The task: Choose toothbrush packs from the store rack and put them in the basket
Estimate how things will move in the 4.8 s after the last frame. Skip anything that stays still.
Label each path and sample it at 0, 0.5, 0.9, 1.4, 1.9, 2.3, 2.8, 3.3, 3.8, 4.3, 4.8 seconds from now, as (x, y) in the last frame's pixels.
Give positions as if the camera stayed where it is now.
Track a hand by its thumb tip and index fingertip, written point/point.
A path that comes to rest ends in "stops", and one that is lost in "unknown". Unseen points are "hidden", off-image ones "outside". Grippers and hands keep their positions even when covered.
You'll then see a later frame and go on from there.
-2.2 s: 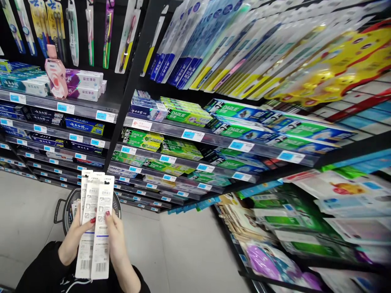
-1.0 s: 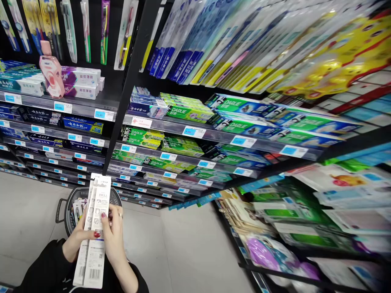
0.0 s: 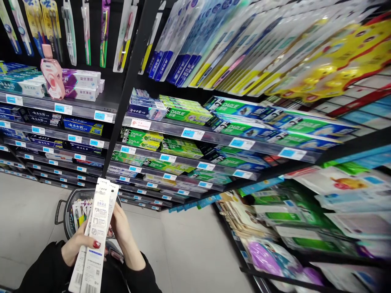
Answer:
bunch of white and blue toothbrush packs: (95, 238) (101, 236) (105, 236) (121, 228) (113, 228) (115, 228) (112, 216) (101, 229) (103, 229) (116, 227) (117, 226)
blue toothbrush pack: hidden hidden hidden (78, 216) (89, 217) (80, 222) (106, 236) (102, 230) (105, 230) (115, 227) (116, 226)
pink toothbrush pack: hidden hidden hidden hidden hidden hidden hidden hidden hidden (79, 216) (88, 214)
left hand: (99, 244)/(103, 225) (105, 240)/(104, 208) (95, 215)/(105, 213) (83, 203)/(87, 203) (91, 214)/(91, 210) (83, 207)/(90, 212) (109, 227)/(112, 223) (106, 221)/(109, 212) (104, 224)/(108, 212) (87, 205)/(83, 193) (90, 205)/(90, 197)
right hand: (112, 201)/(103, 199) (97, 219)/(102, 207) (103, 217)/(107, 208) (120, 208)/(121, 205) (110, 209)/(114, 203) (113, 210)/(117, 204) (104, 211)/(108, 203) (107, 214)/(106, 205) (107, 214)/(109, 204) (116, 210)/(117, 205) (117, 208)/(118, 206)

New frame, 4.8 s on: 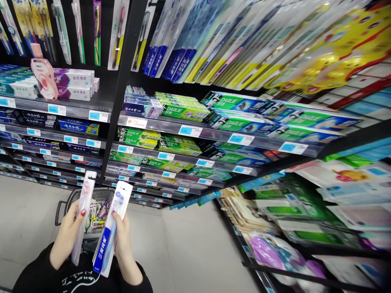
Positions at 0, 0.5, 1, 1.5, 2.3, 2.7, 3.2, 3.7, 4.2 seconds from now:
bunch of white and blue toothbrush packs: (114, 229) (113, 228) (110, 228) (101, 232) (99, 230) (96, 229) (95, 227) (98, 229) (100, 228)
pink toothbrush pack: (83, 217) (73, 220) (92, 225) (101, 232) (99, 230) (93, 229) stops
left hand: (86, 208)/(86, 199) (78, 205)/(88, 198) (97, 213)/(100, 209) (102, 219)/(107, 220) (99, 217)/(95, 198) (105, 226)/(96, 199) (103, 223)/(96, 199) (102, 227)/(103, 213) (100, 227)/(101, 210)
right hand: (113, 210)/(114, 207) (113, 210)/(113, 206) (109, 211)/(110, 204) (111, 215)/(108, 204) (110, 215)/(107, 207) (107, 216)/(103, 207) (106, 217)/(103, 213) (109, 215)/(100, 204) (115, 210)/(109, 202)

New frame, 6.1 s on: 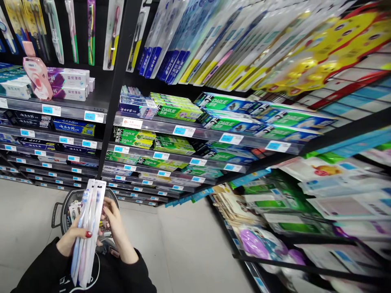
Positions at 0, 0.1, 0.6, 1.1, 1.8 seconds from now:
left hand: (90, 235)/(99, 216) (87, 238)/(100, 223) (91, 233)/(99, 210) (102, 238)/(102, 211) (96, 236)/(98, 215)

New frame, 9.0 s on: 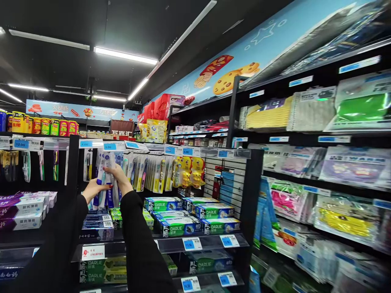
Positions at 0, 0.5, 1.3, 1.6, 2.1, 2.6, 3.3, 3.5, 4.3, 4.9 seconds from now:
bunch of white and blue toothbrush packs: (104, 181) (107, 182) (109, 190) (113, 191) (119, 196) (111, 230) hidden hidden hidden hidden
left hand: (112, 184)/(109, 182) (113, 187)/(113, 184) (119, 190)/(118, 185) (123, 192)/(121, 187) (130, 200)/(127, 193) (122, 242)/(122, 226) unknown

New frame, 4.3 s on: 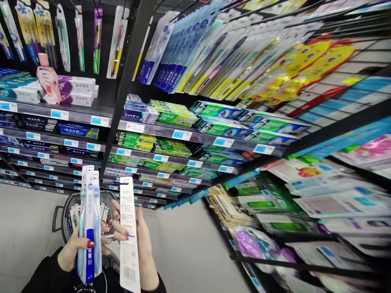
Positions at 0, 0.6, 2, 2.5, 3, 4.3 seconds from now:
bunch of white and blue toothbrush packs: (89, 225) (90, 222) (106, 225) (102, 225) (98, 222) (101, 226)
left hand: (94, 244)/(100, 221) (92, 245)/(101, 223) (111, 246)/(113, 222) (100, 244)/(103, 226) (95, 241)/(102, 226) (103, 245)/(104, 228)
right hand: (135, 205)/(116, 202) (138, 204)/(121, 202) (117, 225)/(118, 218) (134, 218)/(131, 216) (131, 215)/(138, 219) (125, 229)/(119, 239)

